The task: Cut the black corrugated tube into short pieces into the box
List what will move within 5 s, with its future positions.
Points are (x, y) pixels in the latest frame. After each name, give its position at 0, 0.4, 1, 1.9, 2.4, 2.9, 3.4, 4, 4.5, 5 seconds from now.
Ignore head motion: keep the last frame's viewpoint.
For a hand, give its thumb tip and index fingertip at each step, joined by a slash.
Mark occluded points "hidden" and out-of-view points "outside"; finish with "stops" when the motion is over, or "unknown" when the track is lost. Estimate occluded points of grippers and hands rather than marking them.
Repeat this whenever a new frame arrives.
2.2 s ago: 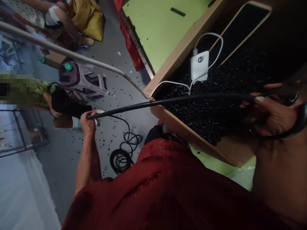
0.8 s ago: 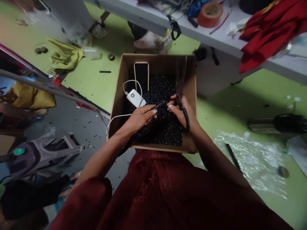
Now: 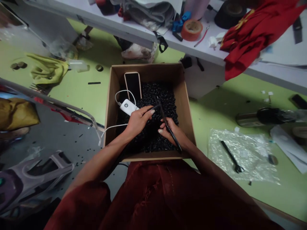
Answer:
black corrugated tube: (154, 109) (155, 111) (154, 113) (134, 141) (133, 137) (129, 145) (127, 150) (128, 149) stops
left hand: (153, 110)/(155, 109) (156, 113)/(158, 111) (156, 114)/(158, 116) (151, 114)/(154, 112) (151, 113)/(155, 111) (148, 109)/(150, 112) (152, 113)/(154, 113) (154, 115)/(156, 116) (155, 115)/(157, 115) (154, 116)/(153, 120)
right hand: (158, 131)/(161, 122) (159, 133)/(161, 123) (164, 129)/(163, 126) (164, 127)/(164, 127) (164, 128)/(163, 122) (163, 129)/(163, 122) (161, 132)/(160, 124) (160, 130)/(160, 123) (164, 129)/(162, 127) (166, 129)/(163, 129)

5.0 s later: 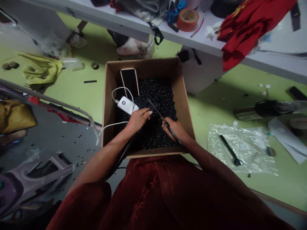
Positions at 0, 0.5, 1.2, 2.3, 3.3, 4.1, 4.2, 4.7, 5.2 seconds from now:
black corrugated tube: (128, 145) (133, 135) (131, 134) (132, 139) (132, 136) (132, 133) (132, 134) (131, 136) (128, 147)
large black-handled scissors: (164, 120) (170, 115) (166, 117) (165, 122) (169, 116) (166, 117) (166, 118) (164, 120) (162, 119)
left hand: (152, 112)/(151, 117) (152, 112)/(151, 111) (149, 107)/(152, 108) (154, 112)/(155, 112) (153, 116)/(156, 110) (149, 108)/(150, 112) (150, 109)/(150, 111) (152, 111)/(153, 109) (151, 113)/(154, 107)
right hand: (164, 125)/(162, 125) (166, 121)/(166, 116) (160, 128)/(163, 116) (164, 127)/(161, 124) (166, 123)/(165, 120) (161, 126)/(163, 117) (161, 127)/(162, 118) (159, 128)/(160, 121) (159, 128)/(158, 122)

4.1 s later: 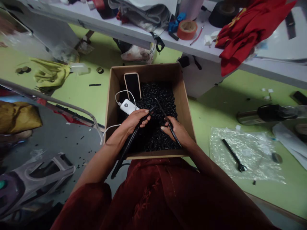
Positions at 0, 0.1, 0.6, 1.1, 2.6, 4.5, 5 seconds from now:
black corrugated tube: (133, 134) (133, 135) (133, 137) (129, 148) (135, 134) (134, 136) (134, 137)
right hand: (162, 128)/(164, 120) (162, 129)/(163, 121) (160, 131)/(161, 123) (160, 130)/(159, 125) (166, 125)/(165, 119) (168, 130)/(163, 127) (167, 130)/(165, 128)

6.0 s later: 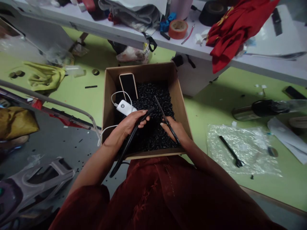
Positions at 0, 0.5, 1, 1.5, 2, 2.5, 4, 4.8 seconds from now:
black corrugated tube: (132, 133) (132, 134) (131, 133) (132, 132) (131, 136) (131, 135) (130, 140) (133, 136)
left hand: (148, 113)/(151, 114) (147, 112)/(150, 110) (143, 110)/(146, 111) (146, 110)/(148, 109) (147, 110)/(148, 107) (147, 109)/(148, 107) (151, 113)/(154, 111) (153, 114)/(155, 115)

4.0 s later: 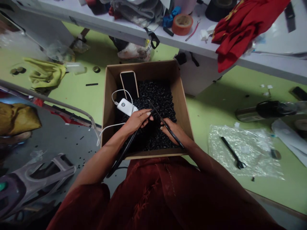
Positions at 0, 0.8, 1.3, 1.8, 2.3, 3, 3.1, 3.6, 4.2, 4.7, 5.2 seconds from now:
black corrugated tube: (130, 139) (134, 135) (137, 143) (139, 142) (125, 143) (125, 142) stops
large black-handled scissors: (164, 121) (168, 116) (169, 115) (171, 103) (169, 112) (167, 119) (166, 119) (163, 122) stops
left hand: (152, 113)/(155, 111) (153, 114)/(156, 115) (159, 123)/(162, 120) (158, 121)/(163, 126) (147, 113)/(146, 120) (146, 111)/(146, 117) (145, 110)/(145, 116) (147, 111)/(147, 118) (150, 113)/(153, 117) (152, 116)/(150, 121) (153, 116)/(149, 122)
right hand: (163, 128)/(160, 125) (163, 122)/(164, 120) (161, 123)/(163, 118) (163, 113)/(165, 106) (164, 120)/(164, 113) (163, 126)/(163, 120) (161, 128)/(162, 121) (159, 130)/(159, 123) (160, 129)/(159, 124) (164, 129)/(161, 126) (165, 130)/(161, 128)

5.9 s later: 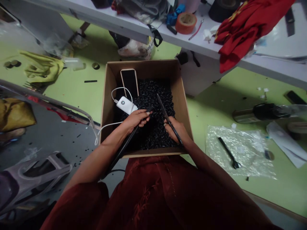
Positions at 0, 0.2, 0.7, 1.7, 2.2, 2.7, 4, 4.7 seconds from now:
left hand: (151, 113)/(152, 114) (151, 114)/(154, 112) (146, 115)/(146, 113) (149, 111)/(150, 109) (150, 111)/(152, 110) (151, 113)/(153, 111) (152, 114)/(154, 111) (152, 116)/(152, 114)
right hand: (166, 125)/(164, 123) (167, 122)/(166, 119) (160, 130)/(159, 123) (161, 126)/(162, 119) (159, 128)/(161, 119) (163, 126)/(161, 122) (166, 125)/(163, 122) (164, 127)/(162, 122)

